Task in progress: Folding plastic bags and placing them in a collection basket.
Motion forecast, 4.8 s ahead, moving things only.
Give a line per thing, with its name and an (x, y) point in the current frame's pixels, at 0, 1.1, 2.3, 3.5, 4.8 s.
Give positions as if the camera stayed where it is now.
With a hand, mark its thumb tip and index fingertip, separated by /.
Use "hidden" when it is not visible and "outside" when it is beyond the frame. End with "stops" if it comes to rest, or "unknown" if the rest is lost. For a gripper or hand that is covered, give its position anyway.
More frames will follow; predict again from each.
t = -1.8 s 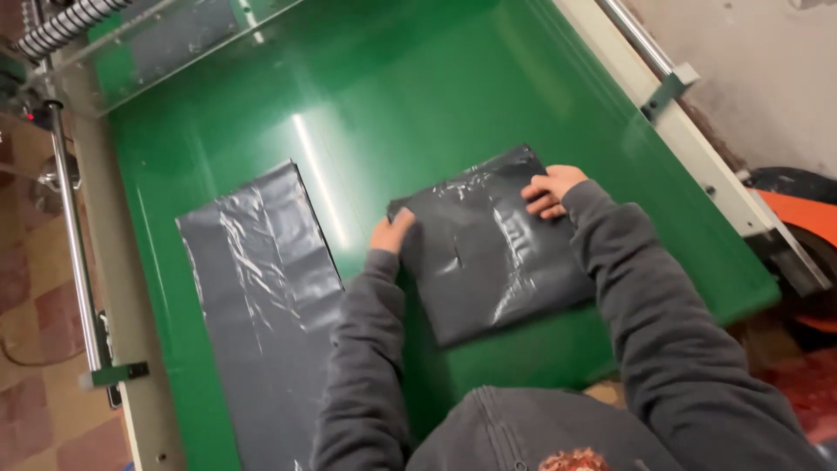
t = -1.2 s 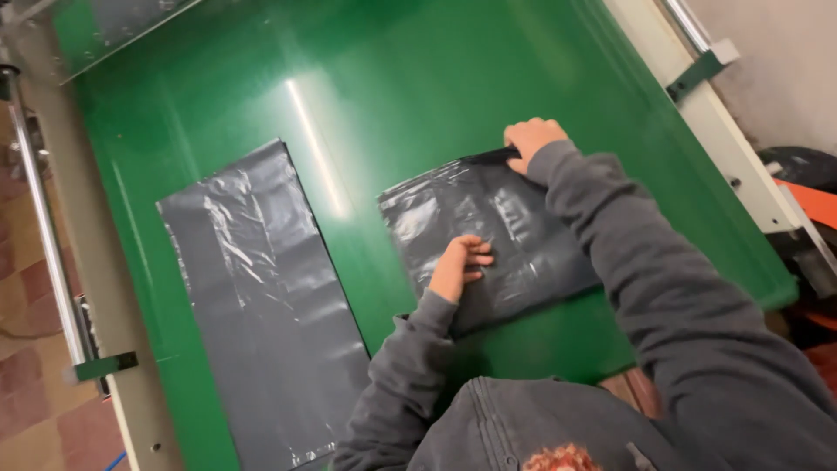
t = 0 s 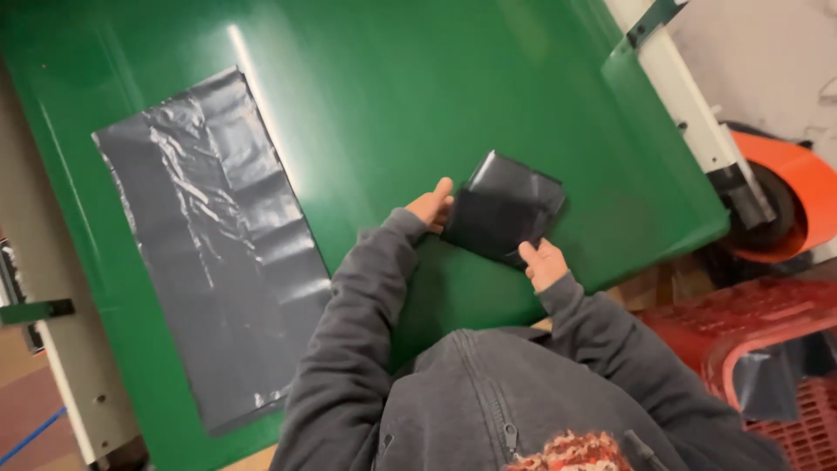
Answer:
dark gray plastic bag: (504, 209) (490, 270) (490, 270) (490, 270) (479, 263)
dark gray plastic bag: (213, 249) (176, 371) (181, 342) (146, 382) (464, 277)
left hand: (453, 190)/(459, 217) (348, 441)/(299, 402) (108, 319)/(99, 316) (166, 416)/(126, 394) (433, 261)/(423, 256)
right hand: (523, 248)/(518, 245) (380, 370)/(360, 346) (253, 244)/(265, 235) (278, 340)/(255, 334) (488, 264)/(516, 242)

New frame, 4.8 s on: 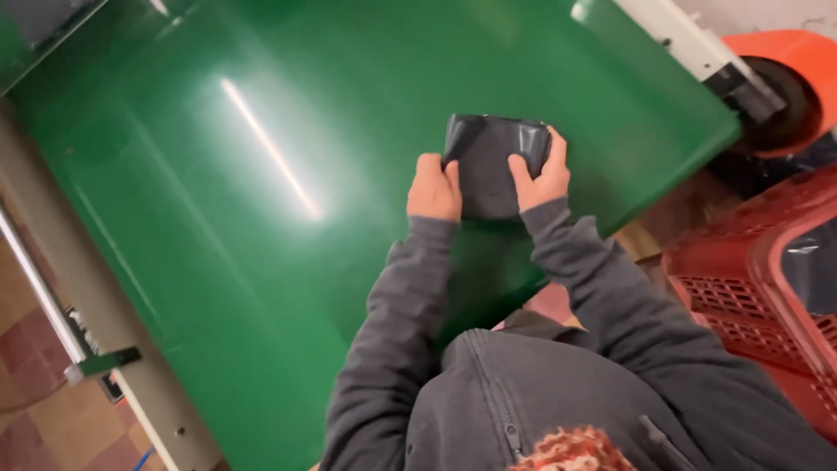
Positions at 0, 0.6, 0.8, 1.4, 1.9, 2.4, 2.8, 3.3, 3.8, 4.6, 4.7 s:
dark gray plastic bag: (497, 167) (503, 154) (535, 142) (812, 221) (734, 236) hidden hidden hidden hidden hidden hidden
dark gray plastic bag: (493, 166) (521, 148) (576, 134) outside (759, 231) (834, 235) stops
dark gray plastic bag: hidden hidden hidden hidden hidden outside (515, 26) (515, 51) (488, 149) (477, 118) (490, 131)
left hand: (455, 161)/(442, 159) (496, 134)/(481, 125) (543, 123)/(541, 100) (629, 182)/(644, 149) (589, 189)/(597, 163) (562, 220)/(561, 187) (544, 237)/(535, 180) (528, 214)/(526, 208) (397, 150)/(393, 150) (398, 152)/(444, 135) (376, 169)/(432, 144)
right hand: (512, 157)/(540, 128) (534, 142)/(567, 83) (574, 122)/(590, 64) outside (779, 252)/(788, 237) (753, 168)/(768, 146) (628, 98)/(672, 60) (662, 77)/(678, 51) (579, 18)/(540, 55) (500, 48)/(496, 35) (534, 71)/(530, 64)

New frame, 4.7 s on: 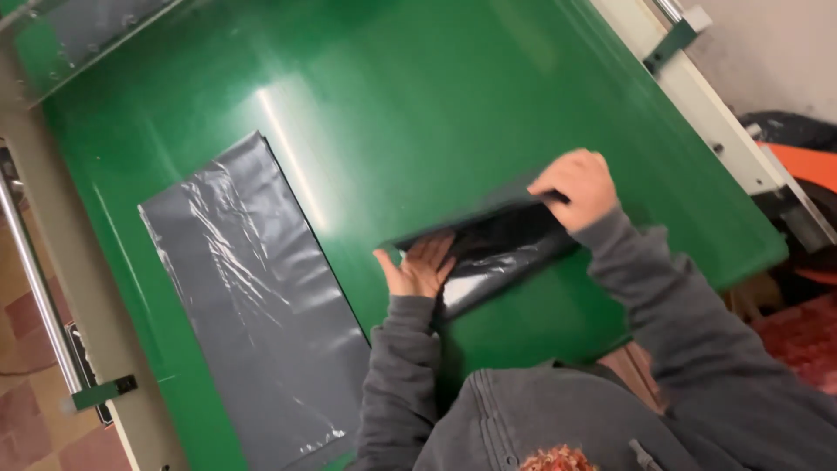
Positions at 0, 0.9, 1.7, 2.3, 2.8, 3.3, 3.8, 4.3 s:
dark gray plastic bag: (484, 249) (502, 241) (543, 220) (554, 229) stops
dark gray plastic bag: (255, 301) (255, 301) (255, 301) (280, 256) (306, 272) (332, 266) (341, 251) (319, 265)
left hand: (375, 250)/(434, 231) (479, 250)/(484, 251) (471, 253)/(463, 235) (380, 405)/(339, 373) (369, 404)/(363, 394) (241, 328)/(234, 321) (221, 233)/(191, 227) (195, 277)/(255, 255)
right hand: (538, 194)/(534, 190) (514, 286)/(506, 278) (497, 234)/(490, 200) (388, 338)/(371, 310) (388, 372)/(366, 371) (398, 266)/(393, 244) (328, 180)/(320, 146) (324, 231)/(312, 224)

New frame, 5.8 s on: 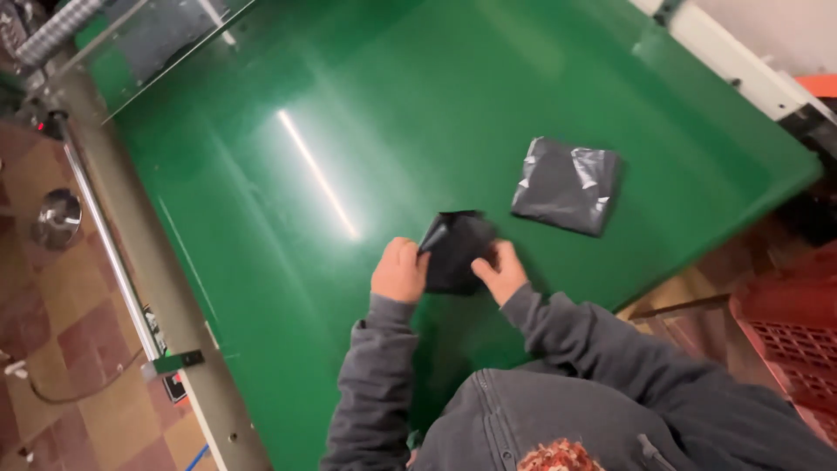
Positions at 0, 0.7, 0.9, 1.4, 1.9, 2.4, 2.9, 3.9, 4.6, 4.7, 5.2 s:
dark gray plastic bag: (565, 186) (563, 167) (592, 164) outside (755, 389) hidden hidden hidden hidden hidden hidden
dark gray plastic bag: (456, 251) (556, 166) (580, 161) outside (755, 388) outside hidden hidden hidden hidden hidden
dark gray plastic bag: hidden hidden hidden hidden hidden outside outside (507, 215) (488, 225) (496, 222) (502, 215)
left hand: (427, 252)/(415, 245) (547, 148)/(522, 142) (568, 142)/(551, 130) (790, 293)/(836, 273) (638, 268)/(653, 248) (617, 283)/(594, 288) (600, 297)/(580, 289) (473, 314)/(473, 304) (390, 211)/(382, 209) (438, 222)/(438, 215) (403, 234)/(438, 223)
right hand: (476, 263)/(485, 243) (587, 160)/(623, 128) (609, 155)/(659, 95) outside (796, 407)/(792, 402) outside (678, 185)/(696, 160) (693, 203)/(649, 211) (496, 146)/(495, 114) (499, 144)/(497, 123) (581, 200)/(569, 195)

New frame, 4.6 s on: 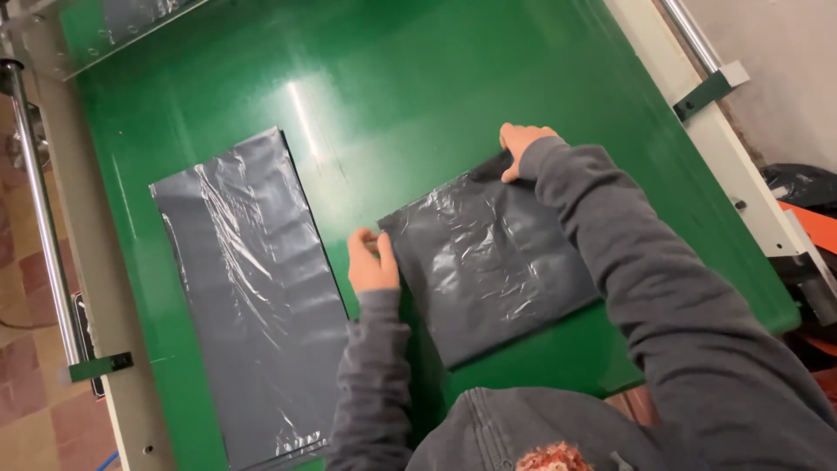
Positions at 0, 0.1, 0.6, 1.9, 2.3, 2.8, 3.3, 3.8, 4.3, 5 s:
dark gray plastic bag: (487, 259) (494, 256) (503, 251) (566, 270) (565, 282) stops
dark gray plastic bag: (251, 298) (251, 298) (251, 298) (251, 298) (277, 294) (271, 331) (308, 348) (309, 295) (264, 288) (292, 308)
left hand: (386, 239)/(378, 235) (436, 258)/(437, 250) (397, 261)/(435, 252) (539, 268)/(517, 265) (384, 451)/(336, 402) (344, 448)/(332, 434) outside (195, 269)/(188, 266) (197, 296)/(222, 278) (240, 386)/(230, 370)
right hand: (504, 181)/(507, 148) (508, 179)/(508, 157) (588, 252)/(577, 246) (623, 299)/(613, 292) (442, 399)/(420, 371) (360, 468)/(321, 437) (419, 399)/(410, 389) (328, 232)/(334, 212) (264, 239)/(262, 223) (328, 334)/(309, 320)

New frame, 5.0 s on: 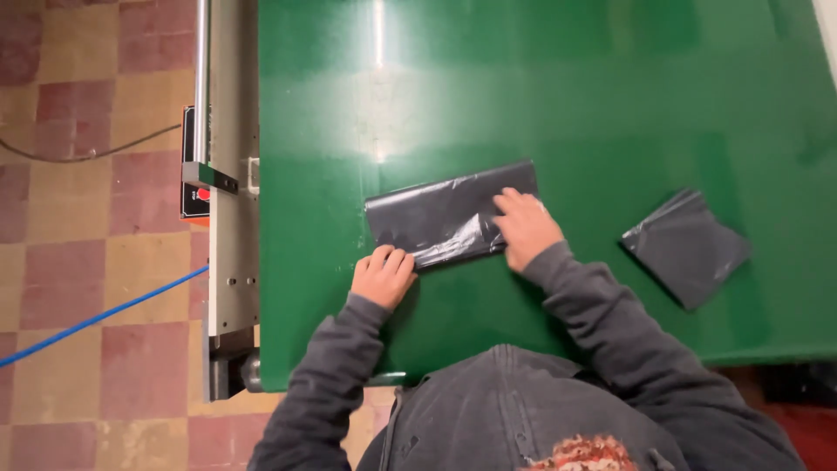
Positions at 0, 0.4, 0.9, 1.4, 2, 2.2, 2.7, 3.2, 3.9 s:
dark gray plastic bag: (685, 247) (685, 247) (685, 247) (630, 171) (723, 184) outside (792, 406) (760, 374) hidden
dark gray plastic bag: (452, 216) (499, 245) (509, 223) (652, 161) (806, 194) outside outside outside hidden
left hand: (413, 274)/(410, 254) (482, 222)/(485, 240) (498, 214)/(480, 211) (648, 142)/(618, 135) outside outside outside outside (676, 344)/(698, 315)
right hand: (507, 236)/(493, 217) (524, 301)/(498, 291) (533, 240)/(524, 237) (694, 151)/(719, 140) outside outside outside outside (834, 318)/outside

